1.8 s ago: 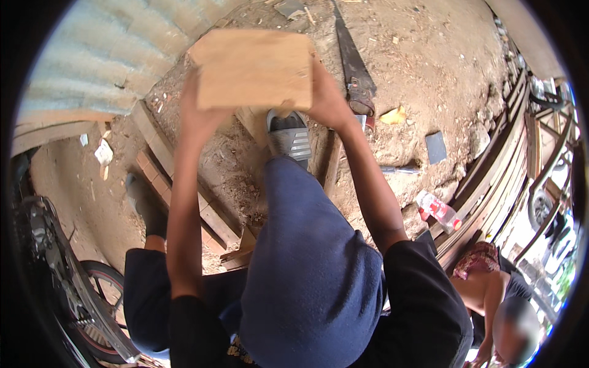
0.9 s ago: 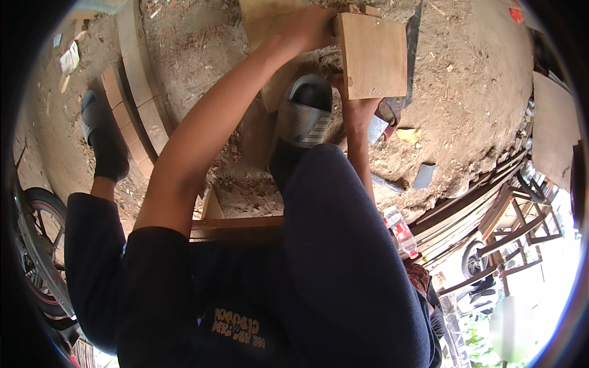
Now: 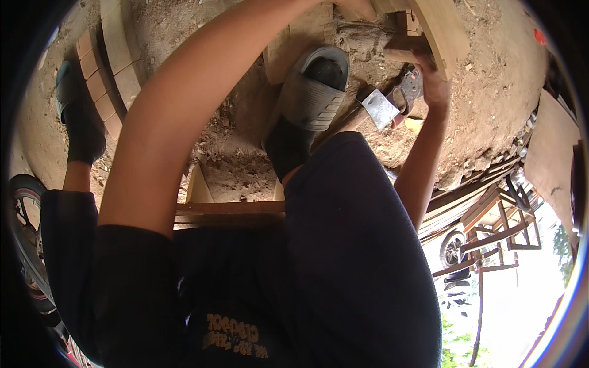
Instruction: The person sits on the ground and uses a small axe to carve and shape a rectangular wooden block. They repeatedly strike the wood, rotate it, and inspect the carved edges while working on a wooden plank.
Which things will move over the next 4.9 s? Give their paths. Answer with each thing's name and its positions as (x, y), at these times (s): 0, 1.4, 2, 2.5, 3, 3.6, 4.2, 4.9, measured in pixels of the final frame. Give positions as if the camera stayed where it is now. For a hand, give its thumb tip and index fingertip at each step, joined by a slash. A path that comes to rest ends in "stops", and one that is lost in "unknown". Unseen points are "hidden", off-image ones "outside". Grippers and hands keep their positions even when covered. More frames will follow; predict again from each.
nailed wooden board assembly: (433, 32) (402, 45) (395, 44) (396, 42) (396, 43) (395, 41) (399, 43) (402, 45)
small axe with wooden handle: (366, 114) (366, 114) (366, 114) (366, 114) (366, 114) (362, 114) (482, 141) (478, 79)
right hand: (412, 51)/(417, 42) (386, 57)/(406, 48) (371, 59)/(388, 55) (377, 57)/(387, 50) (374, 60)/(383, 51) (331, 116)/(349, 119) (458, 126)/(459, 122) (451, 68)/(444, 76)

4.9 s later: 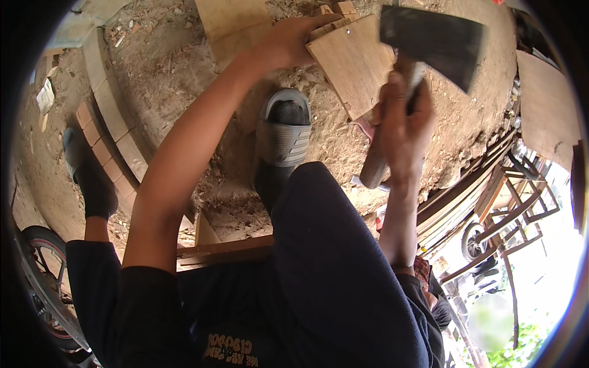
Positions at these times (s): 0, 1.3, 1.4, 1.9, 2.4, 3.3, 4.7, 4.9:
nailed wooden board assembly: (352, 64) (355, 60) (362, 59) (339, 45) (332, 50) (328, 57) (335, 62) (338, 60)
small axe with wooden handle: (410, 75) (369, 164) stops
left hand: (326, 59)/(337, 18) (337, 47)/(338, 11) (346, 49)/(349, 14) (311, 40)/(316, 5) (308, 38)/(312, 8) (303, 43)/(296, 23) (290, 51)/(313, 15) (293, 54)/(314, 13)
right hand: (389, 74)/(388, 84) (348, 95)/(376, 84) (343, 84)/(371, 68) (329, 66)/(363, 57) (315, 76)/(348, 62) (309, 86)/(345, 69) (320, 90)/(339, 74) (318, 89)/(341, 70)

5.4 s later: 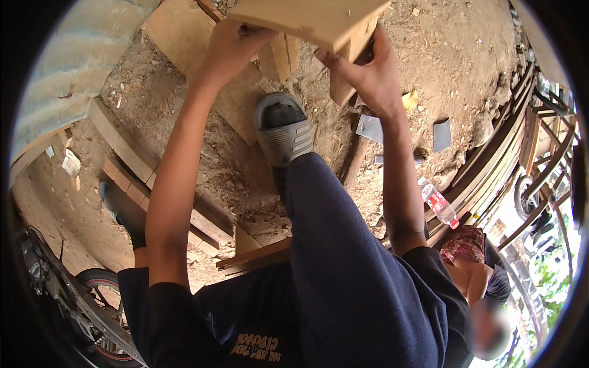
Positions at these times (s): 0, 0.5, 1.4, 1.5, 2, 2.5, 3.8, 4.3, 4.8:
nailed wooden board assembly: (318, 23) (260, 54) (236, 56) (238, 54) (237, 52) (291, 45) (251, 47) (261, 29) (271, 29)
bundle of notched wooden sticks: (280, 55) hidden hidden hidden (249, 102) (246, 64) (249, 100) (249, 68) (254, 65)
left hand: (276, 32)/(265, 16) (231, 26)/(245, 29) (227, 29)/(244, 29) (227, 26)/(244, 27) (223, 23)/(244, 23) (210, 26)/(236, 26) (236, 49)/(233, 59) (250, 40)/(239, 55) (253, 39)/(241, 50)
right hand: (319, 58)/(348, 23) outside/(257, 6) (238, 7)/(228, 18) (244, 6)/(230, 18) (242, 3)/(226, 14) (302, 2)/(277, 6) outside (270, 63)/(283, 35) (290, 68)/(287, 49)

